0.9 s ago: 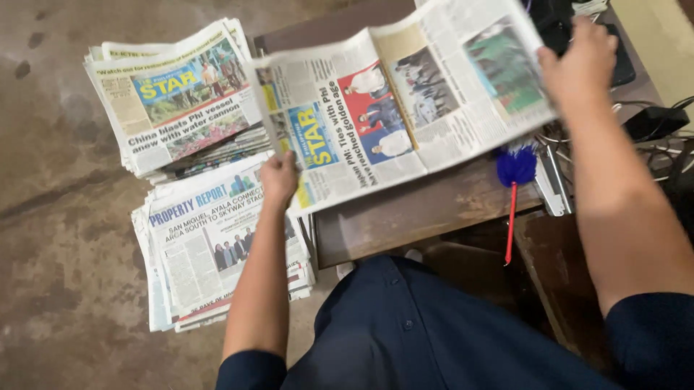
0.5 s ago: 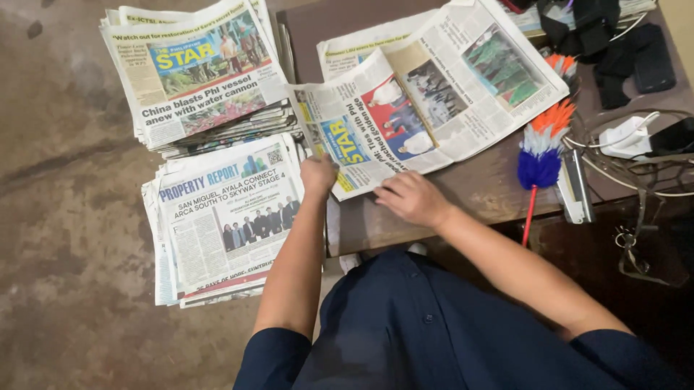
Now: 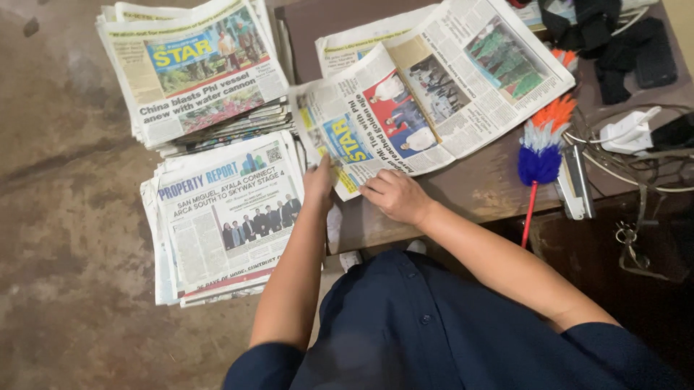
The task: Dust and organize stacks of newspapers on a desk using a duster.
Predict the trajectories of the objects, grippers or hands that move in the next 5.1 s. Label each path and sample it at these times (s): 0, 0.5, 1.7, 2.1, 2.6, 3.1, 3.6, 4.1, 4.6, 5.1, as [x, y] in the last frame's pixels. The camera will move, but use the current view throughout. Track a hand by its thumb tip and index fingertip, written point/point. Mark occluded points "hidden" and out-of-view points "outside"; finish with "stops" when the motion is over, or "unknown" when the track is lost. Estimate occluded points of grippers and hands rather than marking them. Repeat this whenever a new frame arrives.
Philippine Star newspaper with Japan PM headline: [421, 103] [407, 99] [421, 99] [422, 97] [426, 98] [426, 98] [424, 119] [380, 116] [375, 125] [381, 125]
gray and white stapler: [574, 182] [574, 182] [444, 237] [406, 243] [406, 244] [403, 240] [490, 208] [495, 195] [441, 221] [398, 224]
left hand: [333, 155]/[329, 165] [344, 203]/[339, 217] [367, 205]/[365, 210] [371, 206]/[371, 212] [377, 205]/[376, 213] [380, 206]/[381, 216] [353, 193]/[350, 210] [279, 182]/[280, 188] [346, 194]/[345, 198] [366, 192]/[364, 202]
right hand: [366, 196]/[363, 191] [467, 164]/[462, 165] [435, 204]/[433, 217] [382, 214]/[393, 241] [386, 214]/[395, 238] [389, 220]/[398, 234] [458, 190]/[483, 195] [474, 180]/[505, 178] [424, 197]/[436, 209] [387, 189]/[385, 208]

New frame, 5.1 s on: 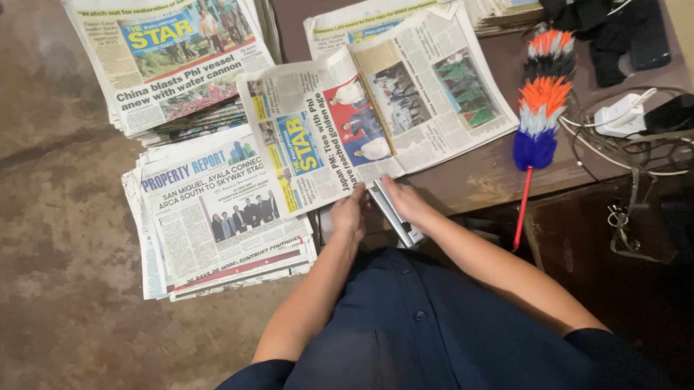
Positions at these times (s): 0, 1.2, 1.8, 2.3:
Philippine Star newspaper with Japan PM headline: [374, 113] [379, 112] [375, 115] [369, 132]
gray and white stapler: [395, 213] [393, 215] [392, 220] [442, 220]
left hand: [360, 182]/[359, 192] [364, 183]/[360, 192] [379, 179]/[369, 190] [339, 166]/[334, 180]
right hand: [382, 178]/[380, 197] [379, 179]/[381, 202] [374, 189]/[373, 199] [437, 183]/[431, 203]

